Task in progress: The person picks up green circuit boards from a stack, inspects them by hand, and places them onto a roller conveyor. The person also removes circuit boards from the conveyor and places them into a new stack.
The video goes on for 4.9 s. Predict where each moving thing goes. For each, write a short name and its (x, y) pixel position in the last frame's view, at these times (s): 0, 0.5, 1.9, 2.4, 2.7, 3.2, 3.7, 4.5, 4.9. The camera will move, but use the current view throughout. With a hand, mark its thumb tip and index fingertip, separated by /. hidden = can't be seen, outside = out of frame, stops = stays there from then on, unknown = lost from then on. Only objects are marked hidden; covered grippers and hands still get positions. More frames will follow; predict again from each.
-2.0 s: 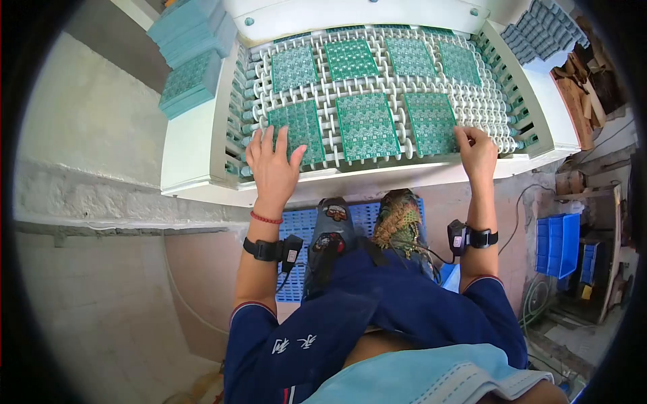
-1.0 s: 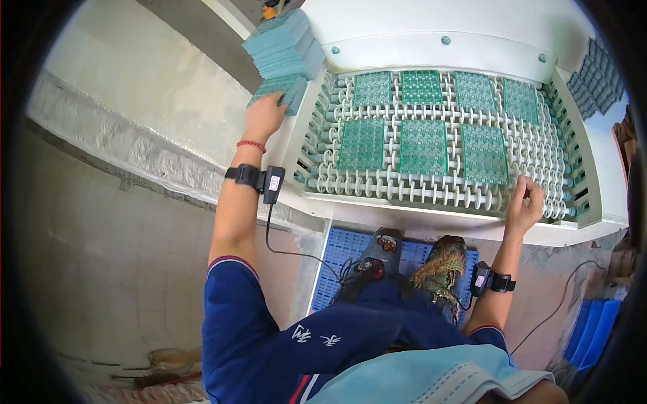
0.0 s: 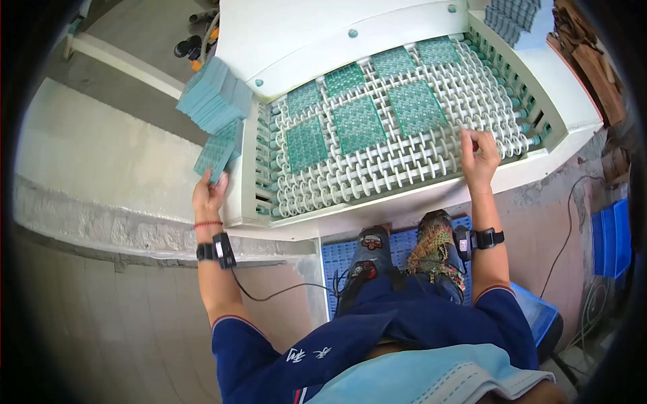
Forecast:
first bunch of green circuit boards: (214, 157) (310, 192) (329, 218) (304, 234) (299, 254) (303, 231) (309, 237) (319, 219) (319, 217)
green circuit board: hidden hidden (439, 71) (379, 70) stops
green circuit board: hidden hidden hidden (328, 193) (301, 169) (288, 136) stops
green circuit board: hidden hidden hidden hidden hidden (281, 227) (309, 112) stops
green circuit board: hidden hidden hidden hidden hidden hidden (398, 122) (380, 100) (380, 100)
left hand: (206, 171)/(212, 169) (295, 222)/(306, 215) (318, 238)/(321, 218) (293, 246)/(305, 226) (282, 271)/(296, 248) (295, 242)/(303, 222) (294, 251)/(305, 232) (306, 235)/(311, 215) (300, 233)/(314, 210)
right hand: (465, 132)/(468, 136) (363, 196)/(356, 188) (459, 88)/(468, 82) (362, 189)/(366, 194) (323, 171)/(327, 175) (336, 221)/(342, 223) (427, 115)/(431, 117) (358, 178)/(371, 164) (446, 126)/(445, 129)

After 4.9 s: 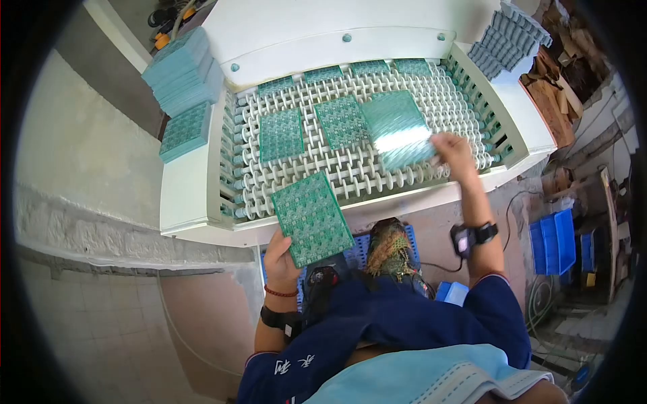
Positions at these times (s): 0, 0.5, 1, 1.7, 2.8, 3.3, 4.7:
first bunch of green circuit boards: (311, 218) (308, 226) (278, 247) (283, 229) (303, 231) (308, 217) (298, 223)
green circuit board: (398, 128) (432, 100) stops
green circuit board: hidden hidden (334, 167) (271, 93) stops
green circuit board: hidden hidden hidden (304, 210) (345, 138) (325, 80) (325, 80)
green circuit board: hidden hidden hidden hidden hidden (316, 209) (408, 74)
left hand: (289, 236)/(300, 210) (292, 245)/(294, 221) (254, 266)/(266, 241) (272, 238)/(276, 219) (284, 244)/(290, 223) (296, 228)/(298, 210) (284, 239)/(284, 218)
right hand: (433, 139)/(429, 142) (413, 146)/(419, 144) (357, 179)/(359, 185) (325, 205)/(329, 210) (342, 169)/(363, 150) (355, 211)/(353, 213) (359, 194)/(359, 193)

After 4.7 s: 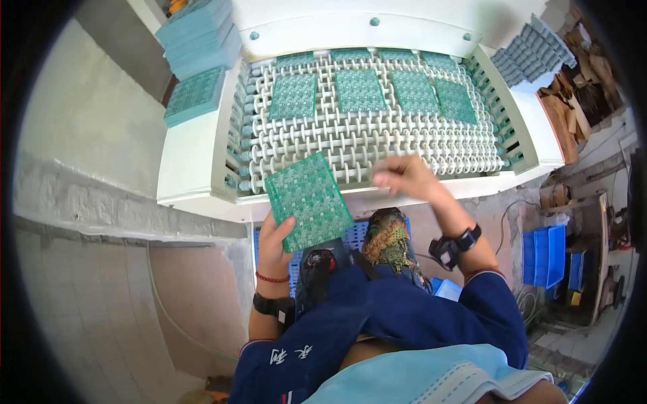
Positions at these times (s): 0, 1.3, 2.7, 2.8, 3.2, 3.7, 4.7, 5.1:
first bunch of green circuit boards: (308, 202) (293, 205) (321, 194) (318, 193) (312, 201) (297, 176) (292, 146) (298, 127)
green circuit board: hidden (356, 140) (353, 69) stops
green circuit board: hidden hidden (351, 176) (397, 142) (464, 113) (458, 87) stops
green circuit board: hidden hidden hidden hidden hidden (352, 162) (358, 126) (358, 126)
left hand: (293, 217)/(294, 194) (271, 215)/(282, 196) (310, 197)/(314, 180) (301, 200)/(310, 184) (289, 208)/(302, 193) (287, 177)/(282, 166) (318, 173)/(293, 133) (236, 83)/(209, 70)
right hand: (376, 178)/(375, 177) (381, 145)/(382, 154) (386, 178)/(382, 180) (431, 149)/(427, 151) (477, 130)/(484, 129) (378, 174)/(380, 174) (398, 153)/(406, 142) (420, 144)/(427, 143)

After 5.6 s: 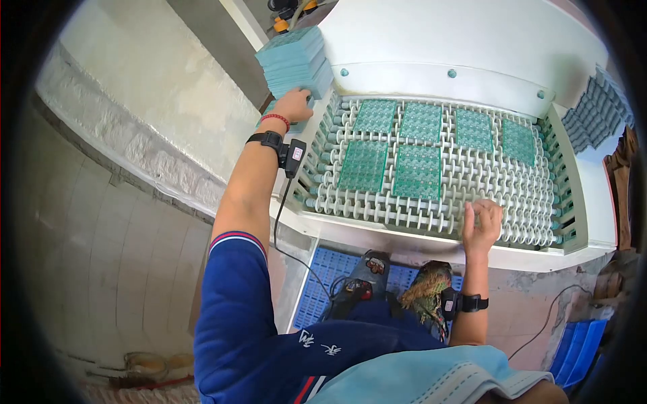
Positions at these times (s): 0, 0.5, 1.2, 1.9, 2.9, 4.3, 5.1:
second bunch of green circuit boards: (286, 109) (291, 113) (279, 132) (284, 128) (242, 174) (365, 201) (364, 192)
short stack of green circuit boards: (286, 113) (291, 118) (279, 135) (286, 130) (280, 137) stops
green circuit board: hidden hidden hidden hidden hidden (387, 182) (419, 113)
left hand: (308, 110)/(307, 95) (309, 112)/(307, 96) (304, 141)/(309, 119) (304, 116)/(280, 119) (235, 170)/(237, 154) (364, 207)/(371, 191) (368, 206)/(371, 188)
right hand: (470, 205)/(475, 208) (473, 205)/(475, 209) (471, 205)/(475, 210) (473, 208)/(477, 213) (427, 222)/(430, 220) (425, 198)/(427, 203) (412, 213)/(416, 218)

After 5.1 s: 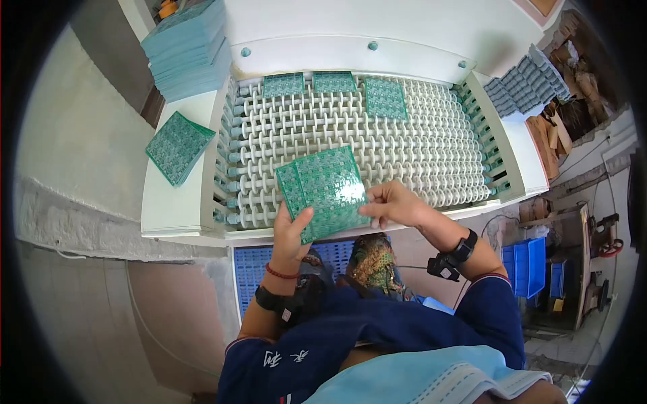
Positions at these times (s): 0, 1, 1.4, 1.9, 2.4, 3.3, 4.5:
second bunch of green circuit boards: (313, 199) (323, 207) (278, 247) (281, 240) (288, 233) (304, 237) (299, 234)
green circuit board: (333, 190) (423, 99) (423, 99) (423, 99) (423, 99) (423, 99) hidden
green circuit board: hidden (319, 211) (324, 171) (282, 121) stops
green circuit board: hidden hidden hidden hidden (353, 167) (339, 103) (339, 103)
green circuit board: hidden hidden hidden hidden hidden (407, 148) (394, 124)
left hand: (312, 210)/(307, 187) (315, 220)/(313, 193) (251, 260)/(265, 233) (265, 256)/(266, 227) (276, 242)/(275, 219) (277, 250)/(291, 223) (278, 241)/(286, 219)
right hand: (364, 205)/(365, 209) (363, 215)/(365, 216) (360, 177)/(358, 184) (322, 210)/(326, 213) (385, 158)/(388, 168) (391, 166)/(397, 140) (348, 230)/(350, 234)

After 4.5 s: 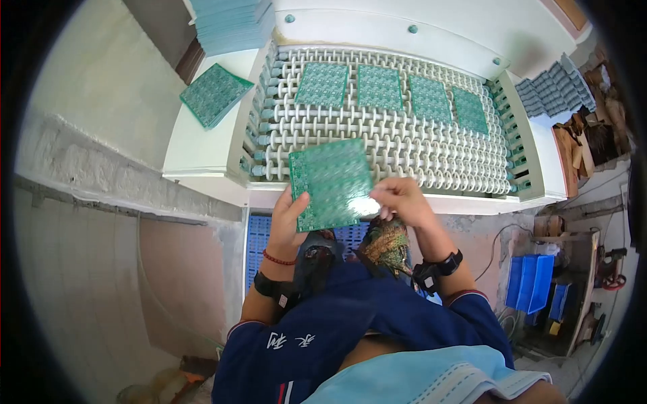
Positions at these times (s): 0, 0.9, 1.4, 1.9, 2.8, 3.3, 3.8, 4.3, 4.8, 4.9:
second bunch of green circuit boards: (323, 189) (308, 186) (311, 190) (349, 182) (327, 196) (325, 178) (315, 150) (306, 143) (283, 155) (283, 155)
green circuit board: (339, 182) (317, 77) stops
green circuit board: hidden (326, 175) (387, 125) (387, 125) (381, 106) (374, 86) stops
green circuit board: hidden hidden (435, 138) (427, 93) stops
green circuit board: hidden hidden hidden (383, 165) (469, 118) stops
green circuit board: hidden hidden hidden hidden hidden (334, 174) (381, 158) (378, 145) hidden hidden
left hand: (302, 192)/(312, 174) (294, 192)/(299, 171) (286, 198)/(296, 178) (326, 186)/(333, 168) (297, 203)/(311, 186) (307, 182)/(315, 168) (322, 169)/(312, 138) (313, 174)/(315, 145) (303, 170)/(291, 143) (297, 167)/(286, 140)
right hand: (373, 192)/(373, 198) (362, 178)/(362, 182) (458, 152)/(459, 156) (411, 179)/(405, 179) (379, 132)/(390, 127) (362, 184)/(366, 187) (398, 181)/(413, 168) (376, 176)/(389, 157) (228, 142)/(251, 79) (205, 138)/(226, 74)

